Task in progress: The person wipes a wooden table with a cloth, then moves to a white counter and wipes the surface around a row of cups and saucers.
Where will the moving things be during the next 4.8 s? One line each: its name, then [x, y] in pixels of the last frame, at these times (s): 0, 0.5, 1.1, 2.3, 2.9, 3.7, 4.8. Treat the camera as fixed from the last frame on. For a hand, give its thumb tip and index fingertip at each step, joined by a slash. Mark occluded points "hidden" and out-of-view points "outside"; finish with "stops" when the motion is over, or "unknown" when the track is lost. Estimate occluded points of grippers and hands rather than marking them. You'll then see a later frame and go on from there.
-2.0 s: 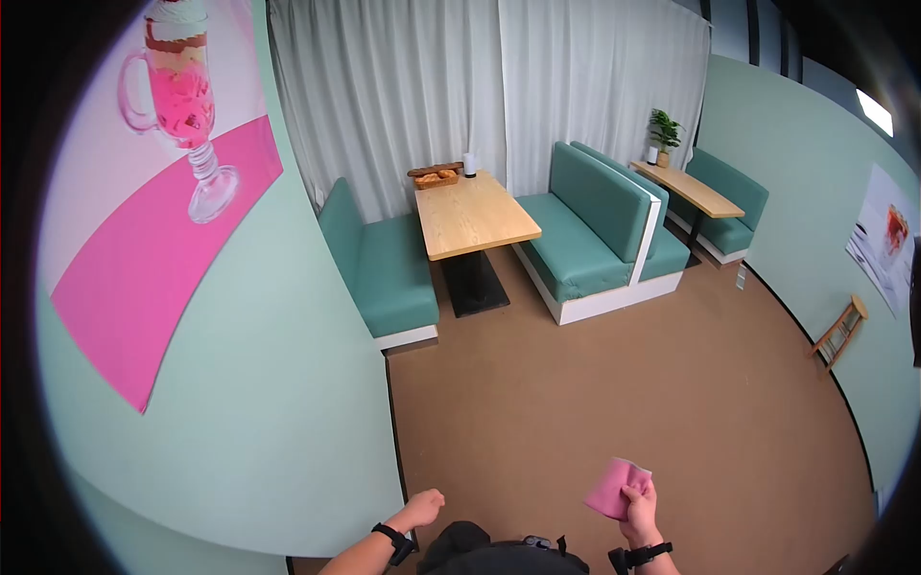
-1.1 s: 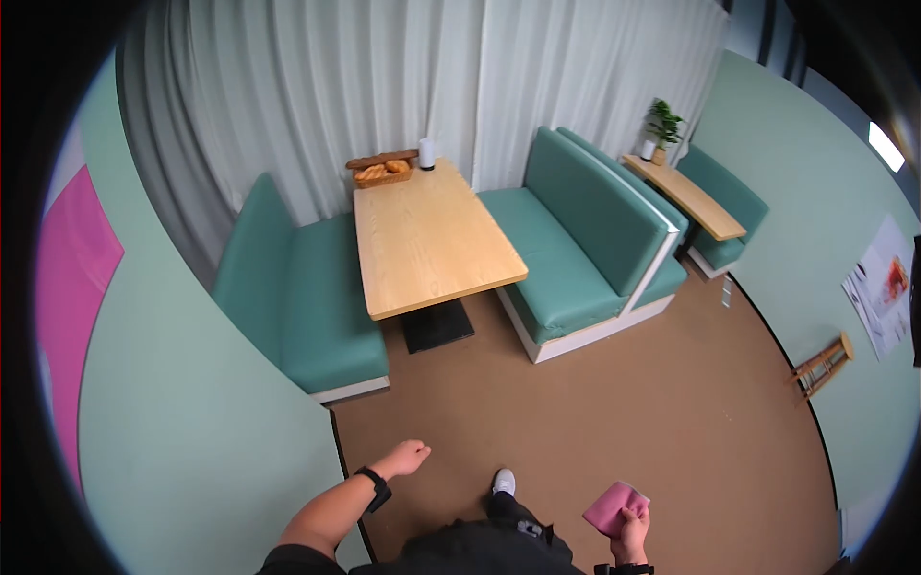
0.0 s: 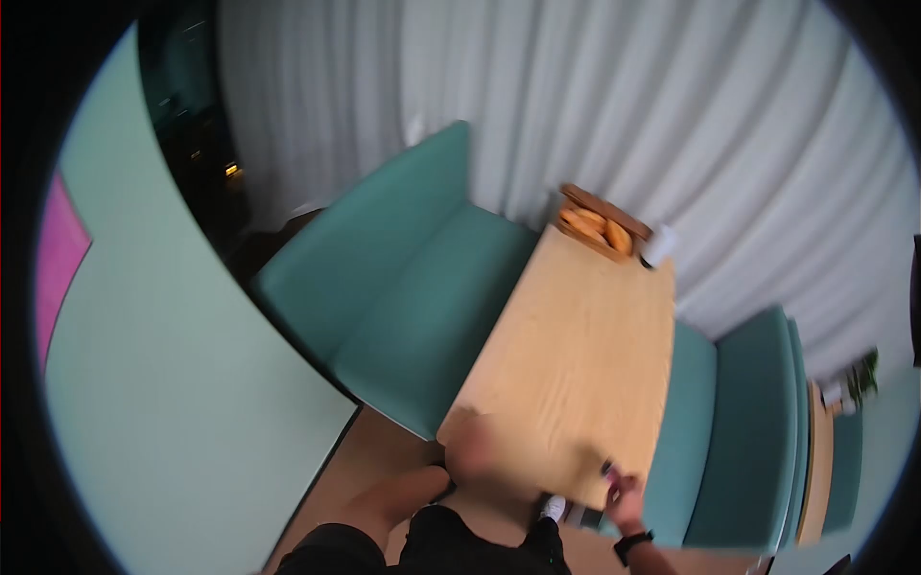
pink and gray cleaning cloth: [613, 479] [629, 376] [593, 462] [627, 364] [625, 357] [655, 288] [636, 278]
left hand: [492, 444]/[483, 428] [529, 432]/[510, 419] [519, 428]/[501, 412] [563, 418]/[522, 435] [569, 414]/[520, 428] stops
right hand: [613, 490]/[612, 478] [622, 377]/[623, 374] [596, 471]/[597, 467] [639, 374]/[624, 372] [632, 363]/[617, 354] [654, 290]/[649, 283] [632, 275]/[627, 267]

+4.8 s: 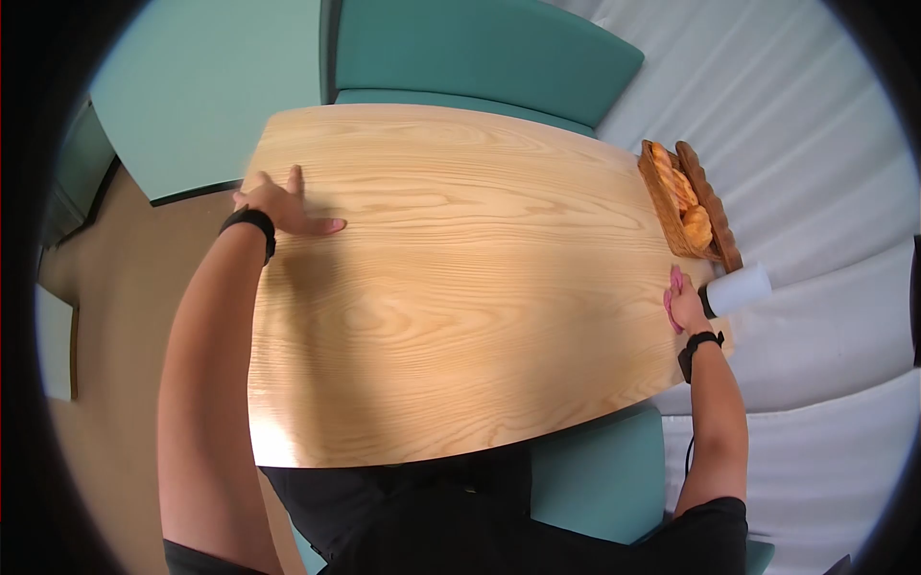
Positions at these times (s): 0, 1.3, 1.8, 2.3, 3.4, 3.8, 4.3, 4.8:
pink and gray cleaning cloth: [673, 298] [666, 280] [625, 205] [340, 140] [504, 254] [451, 284] [656, 310] [378, 310]
right hand: [672, 285]/[676, 273] [664, 268]/[672, 251] [619, 195]/[613, 199] [334, 160]/[334, 135] [492, 274]/[494, 243] [445, 332]/[439, 276] [655, 308]/[659, 288] [376, 358]/[351, 312]

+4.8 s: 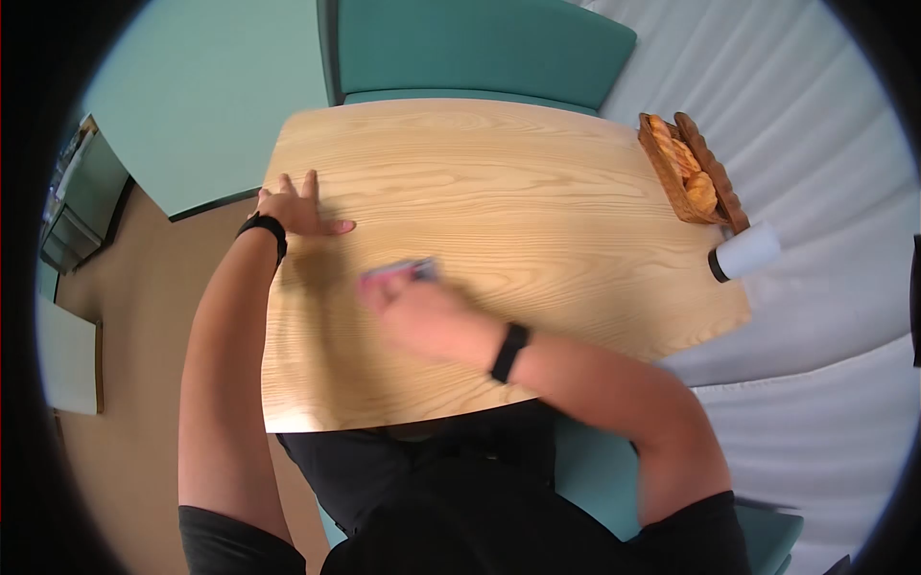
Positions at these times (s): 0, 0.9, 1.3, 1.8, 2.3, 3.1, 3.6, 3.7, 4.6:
pink and gray cleaning cloth: [394, 279] [688, 286] [550, 202] [554, 254] [646, 265] [673, 300] [692, 276] [674, 256] [734, 317]
right hand: [394, 324]/[370, 283] [686, 269]/[691, 259] [547, 221]/[541, 177] [553, 271]/[537, 230] [643, 265]/[642, 239] [671, 307]/[676, 275] [691, 265]/[693, 249] [672, 250]/[674, 231] [733, 309]/[728, 293]

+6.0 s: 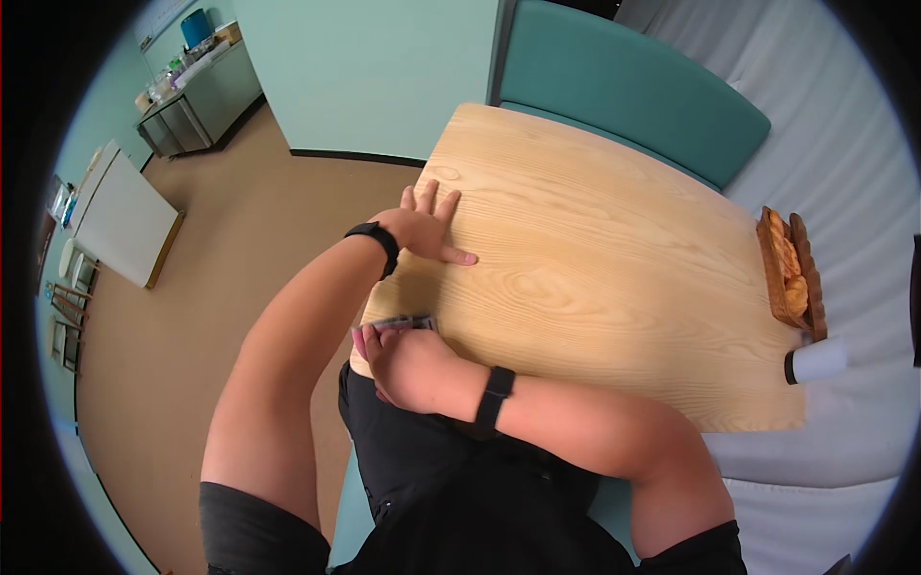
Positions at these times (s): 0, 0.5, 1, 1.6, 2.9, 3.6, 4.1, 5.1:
pink and gray cleaning cloth: [386, 333] [695, 296] [572, 242] [675, 225] [677, 210] [523, 285] [746, 346] [598, 254]
left hand: [474, 267]/[451, 193] [472, 245]/[448, 174] [462, 254]/[451, 172] [460, 255]/[450, 174] [457, 254]/[449, 172] [456, 253]/[451, 167] [461, 213]/[452, 170] [454, 199]/[455, 167]
right hand: [389, 386]/[370, 325] [689, 287]/[699, 274] [567, 262]/[574, 234] [667, 205]/[676, 200] [672, 192]/[676, 184] [507, 334]/[500, 283] [751, 337]/[753, 325] [581, 286]/[583, 250]

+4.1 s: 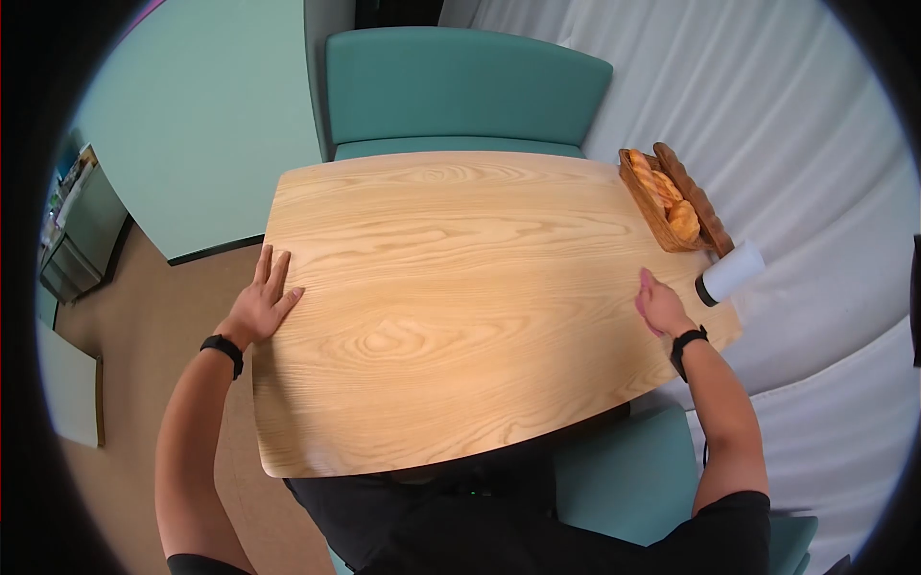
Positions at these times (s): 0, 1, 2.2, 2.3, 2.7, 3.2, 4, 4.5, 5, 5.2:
pink and gray cleaning cloth: [643, 295] [438, 279] [370, 301] [390, 285] [654, 293] [590, 266] [601, 270] [611, 275] [398, 302] [529, 260]
right hand: [645, 285]/[643, 271] [432, 318]/[422, 281] [372, 340]/[357, 303] [392, 326]/[376, 293] [650, 272]/[651, 263] [582, 266]/[586, 247] [599, 265]/[596, 247] [606, 270]/[609, 251] [397, 334]/[379, 303] [528, 270]/[519, 241]

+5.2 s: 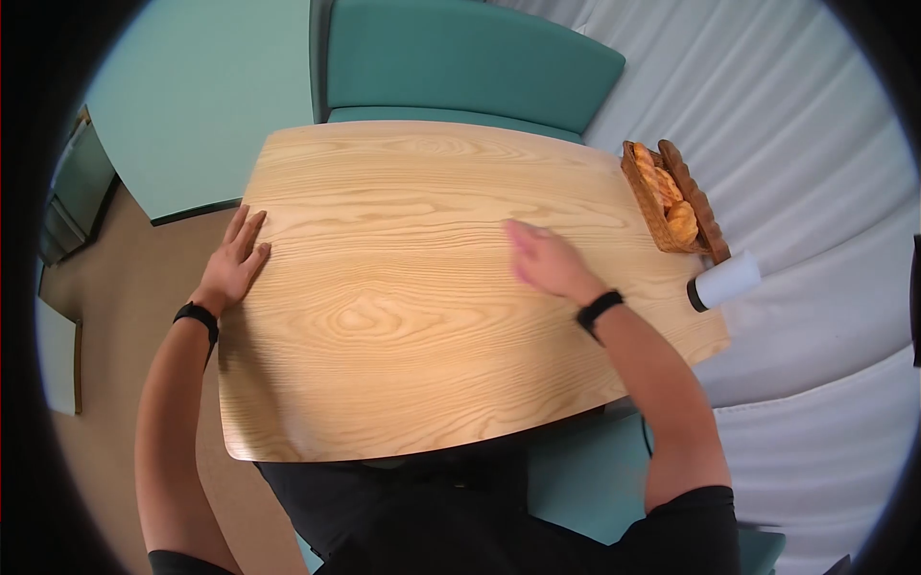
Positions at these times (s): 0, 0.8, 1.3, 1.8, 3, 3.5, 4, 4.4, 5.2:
pink and gray cleaning cloth: [520, 244] [552, 222] [416, 286] [662, 306] [660, 304] [520, 244] [486, 271] [663, 306] [461, 253]
right hand: [518, 255]/[511, 223] [546, 226]/[549, 211] [422, 311]/[399, 280] [659, 285]/[660, 270] [659, 289]/[659, 273] [514, 254]/[511, 227] [486, 292]/[473, 258] [666, 285]/[663, 278] [465, 282]/[451, 253]

